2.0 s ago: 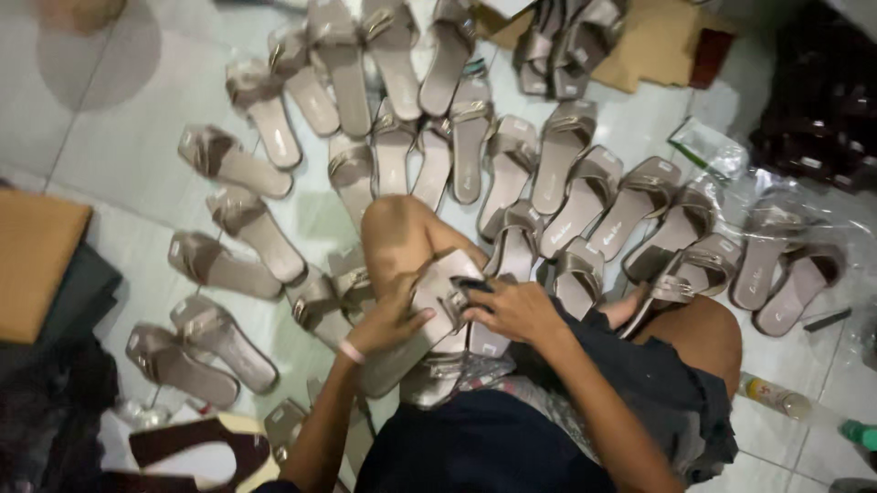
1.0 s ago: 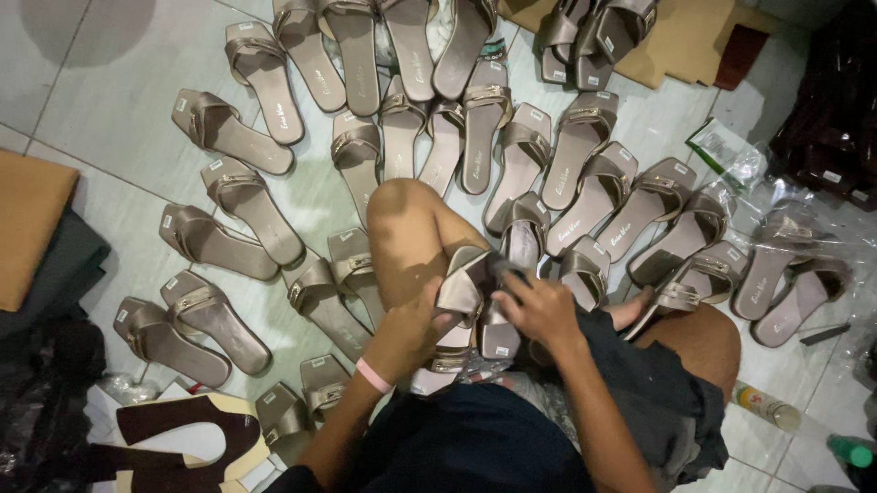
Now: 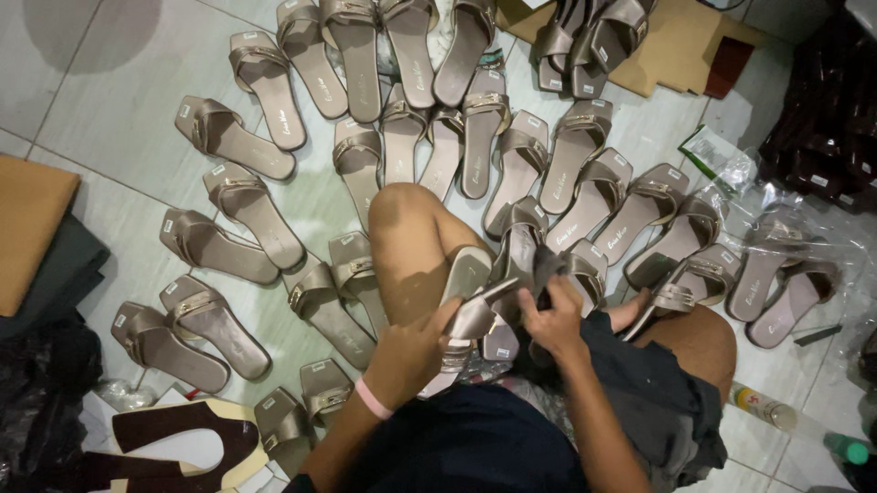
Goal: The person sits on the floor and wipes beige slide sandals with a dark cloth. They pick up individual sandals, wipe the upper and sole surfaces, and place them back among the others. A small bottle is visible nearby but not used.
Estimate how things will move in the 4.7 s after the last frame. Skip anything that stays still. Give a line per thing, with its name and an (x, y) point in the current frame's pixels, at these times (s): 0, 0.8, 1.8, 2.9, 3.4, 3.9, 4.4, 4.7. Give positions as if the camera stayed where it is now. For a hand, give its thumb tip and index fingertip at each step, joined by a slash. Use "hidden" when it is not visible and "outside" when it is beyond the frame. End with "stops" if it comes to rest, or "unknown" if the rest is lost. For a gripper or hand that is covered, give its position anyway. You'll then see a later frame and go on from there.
beige slide sandal with buckle: (473, 315) (495, 347) (486, 363) (469, 318) (591, 331) (688, 386) (678, 420) (670, 443)
dark gray cloth: (644, 383) (649, 393) (656, 393) (658, 393) (733, 480) (733, 477) stops
small clear bottle with green cap: (795, 422) (795, 422) (795, 422) (795, 422) (795, 422) (795, 422) (850, 464) outside
left hand: (445, 338)/(456, 297) (465, 372)/(476, 316) (478, 359)/(485, 309) (460, 310)/(465, 272) (564, 330)/(568, 290) (620, 395)/(655, 345) (624, 419)/(651, 366) (627, 438)/(639, 375)
right hand: (518, 287)/(532, 279) (525, 328)/(553, 308) (548, 319)/(558, 298) (708, 375)/(728, 379) (857, 483)/outside (863, 446)/outside outside outside

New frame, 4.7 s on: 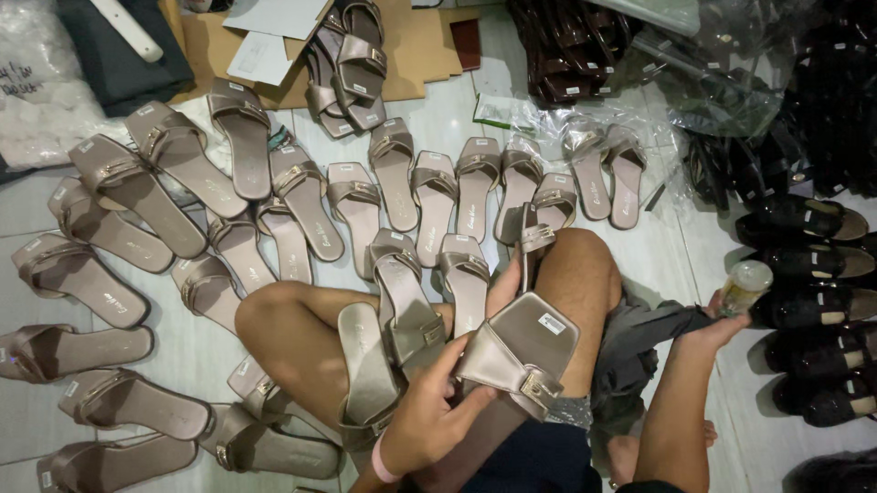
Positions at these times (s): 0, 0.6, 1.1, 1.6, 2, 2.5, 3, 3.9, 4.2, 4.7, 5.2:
beige slide sandal with buckle: (504, 378) (521, 382) (527, 379) (531, 381) (530, 381) (499, 376) (236, 347) (223, 339) stops
beige slide sandal with buckle: (367, 377) (367, 377) (367, 377) (367, 377) (367, 377) (367, 377) (367, 377) (271, 390) (324, 378) (387, 314) (374, 313)
dark gray cloth: (637, 349) (642, 352) (634, 363) (624, 361) (629, 357) (614, 368) (579, 358) (522, 354) (510, 350) (517, 358) (515, 356)
small clear bottle with green cap: (740, 292) (701, 300) (686, 303) stops
left hand: (491, 393)/(477, 336) (522, 379)/(516, 316) (536, 378)/(539, 330) (533, 383)/(537, 336) (534, 378)/(532, 334) (504, 372)/(496, 327) (233, 355)/(185, 331) (207, 443)/(198, 434) (188, 371)/(192, 350) (327, 328)/(397, 306) (312, 320)/(377, 295)
right hand: (777, 311)/(753, 278) (722, 301)/(748, 310) (588, 419)/(575, 396) (590, 416)/(559, 386) (580, 401)/(562, 379) (610, 409)/(601, 394) (548, 342)/(546, 333) (430, 335)/(429, 308) (411, 361)/(414, 308) (426, 370)/(429, 329) (439, 360)/(431, 349)

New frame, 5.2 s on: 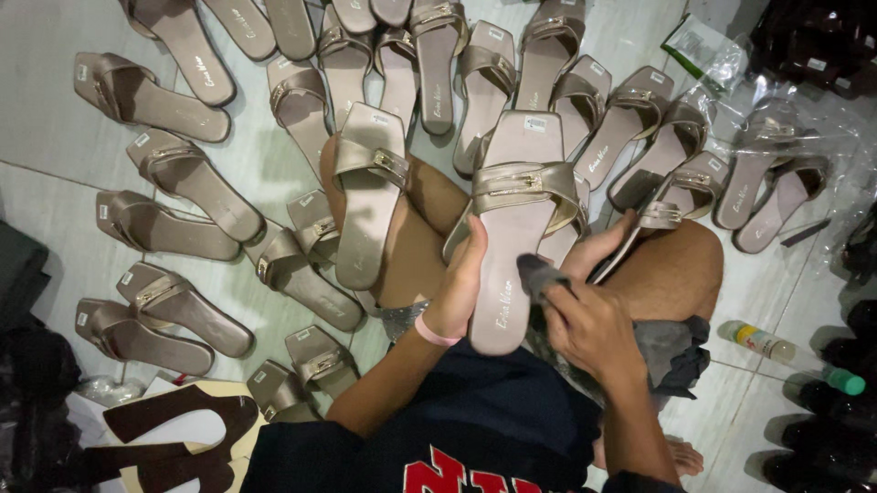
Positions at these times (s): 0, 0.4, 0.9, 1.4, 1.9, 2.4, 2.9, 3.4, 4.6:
beige slide sandal with buckle: (514, 230) (512, 227) (526, 236) (517, 259) (527, 292) (523, 293) (512, 281) (524, 250) (585, 271)
dark gray cloth: (644, 349) (636, 354) (658, 356) (664, 351) (684, 352) (684, 356) (679, 351) (690, 354) (711, 356)
left hand: (467, 215)/(535, 218) (458, 210)/(534, 214) (436, 250)/(513, 232) (471, 262)/(521, 257) (503, 285)/(521, 272) (507, 293)/(510, 246) (493, 293)/(471, 261) (570, 308)/(578, 273) (613, 324)/(612, 287)
right hand: (553, 307)/(553, 294) (533, 384)/(530, 374) (522, 336)/(523, 324) (537, 342)/(545, 327) (552, 329)/(624, 266) (558, 315)/(585, 284) (560, 289)/(570, 264) (592, 276)/(608, 251) (622, 338)/(621, 322)

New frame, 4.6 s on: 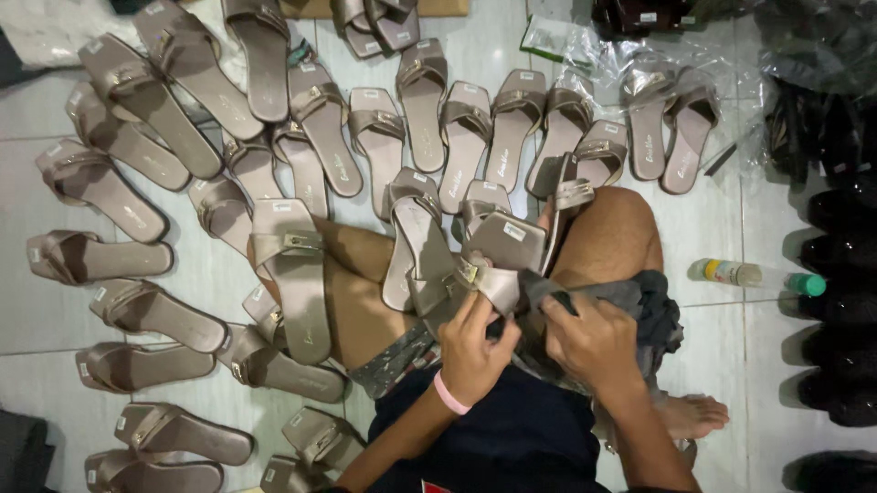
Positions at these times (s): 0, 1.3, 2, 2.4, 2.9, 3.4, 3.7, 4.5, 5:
beige slide sandal with buckle: (491, 281) (579, 276) (666, 233) (639, 240) (607, 318) (593, 311) (601, 294) (592, 290) (591, 286)
dark gray cloth: (623, 318) (669, 346) (670, 347) (662, 349) (653, 344) (660, 355) (664, 351) (675, 326) (677, 316)
small clear bottle with green cap: (761, 277) (761, 277) (761, 304) (805, 335) (805, 345) (767, 296) stops
left hand: (515, 321)/(502, 289) (593, 305)/(596, 274) (615, 280)/(611, 209) (581, 364)/(614, 243) (520, 317)/(597, 285) (555, 285)/(600, 290) (559, 280)/(597, 269) (531, 239)/(589, 252) (533, 247)/(588, 261)
right hand: (546, 330)/(537, 315) (763, 302)/(813, 314) (818, 312)/(866, 337) (822, 349)/(805, 328) (809, 354)/(789, 330) (778, 304)/(816, 318) (774, 340)/(777, 346) (607, 329)/(614, 318) (631, 312)/(626, 301)

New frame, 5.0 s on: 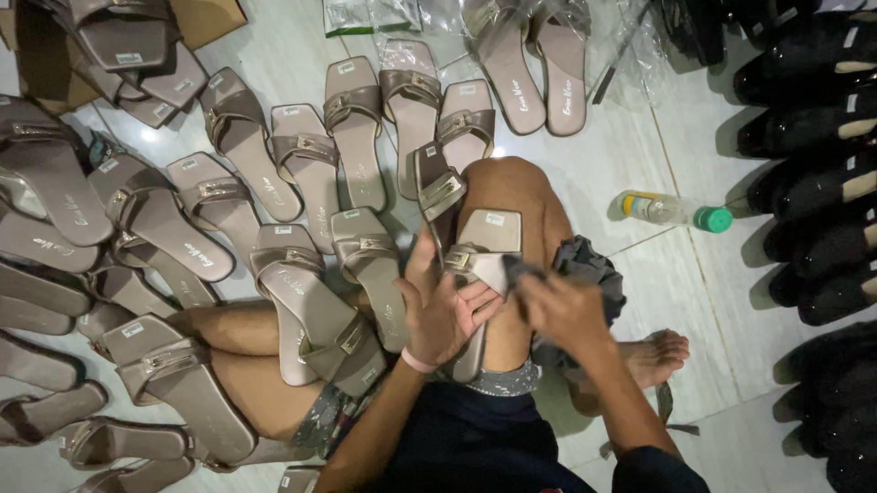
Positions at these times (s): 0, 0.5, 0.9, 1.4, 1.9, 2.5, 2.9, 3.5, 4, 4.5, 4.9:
beige slide sandal with buckle: (478, 290) (476, 294) (467, 293) (467, 296) (466, 291) (460, 286) (469, 293) (485, 293) (488, 316) (495, 329) (504, 323)
dark gray cloth: (582, 285) (580, 286) (582, 293) (576, 296) (576, 299) (574, 300) (577, 302) (569, 301) (580, 301) stops
left hand: (394, 283)/(476, 255) (394, 288)/(471, 252) (376, 273)/(462, 248) (375, 276)/(451, 246) (373, 273)/(462, 256) (368, 273)/(450, 260) (382, 302)/(458, 263) (471, 378)/(478, 281) (522, 380)/(495, 301) (551, 401)/(524, 320) (552, 397)/(531, 341)
right hand: (535, 295)/(526, 286) (527, 298)/(522, 284) (515, 327)/(507, 314) (504, 321)/(507, 312) (490, 334)/(495, 324) (480, 333)/(481, 314) (503, 322)/(508, 317) (512, 342)/(527, 354) (551, 329)/(553, 313) (551, 315)/(544, 304) (534, 355)/(548, 344)

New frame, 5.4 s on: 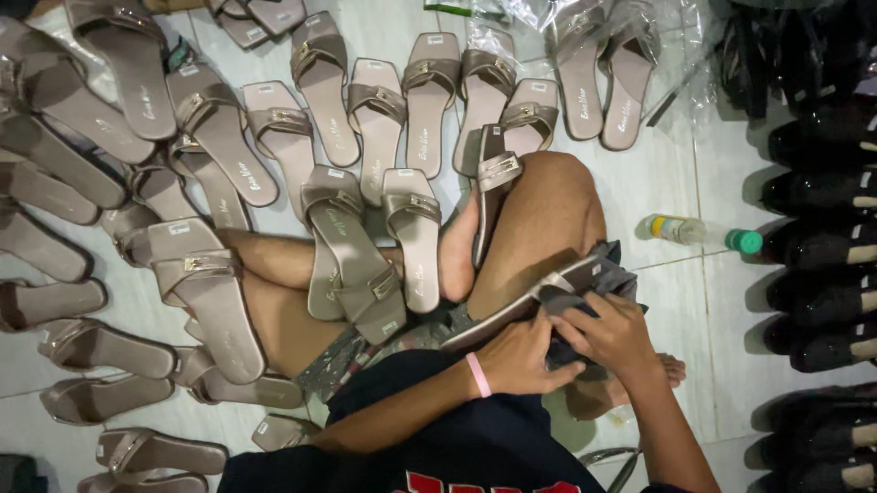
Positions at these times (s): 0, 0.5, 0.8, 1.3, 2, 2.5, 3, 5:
beige slide sandal with buckle: (211, 299) (211, 299) (211, 299) (211, 299) (211, 299) (211, 299) (192, 313) (210, 339)
beige slide sandal with buckle: (528, 301) (524, 296) (528, 289) (519, 284) (534, 278) (546, 259) (536, 263) hidden
dark gray cloth: (592, 299) (586, 294) (593, 287) (572, 290) (596, 296) (581, 308) (595, 312) hidden
left hand: (577, 367)/(550, 312) (574, 362)/(548, 303) (573, 365)/(539, 294) (560, 344)/(528, 279) (470, 341)/(468, 303) (482, 347)/(475, 300) (223, 342)/(142, 338) (247, 390)/(157, 404)
right hand: (555, 318)/(566, 312) (540, 301)/(553, 284) (558, 309)/(574, 300) (538, 301)/(542, 291) (538, 318)/(547, 309) (510, 338)/(513, 329) (650, 254)/(668, 253) unknown

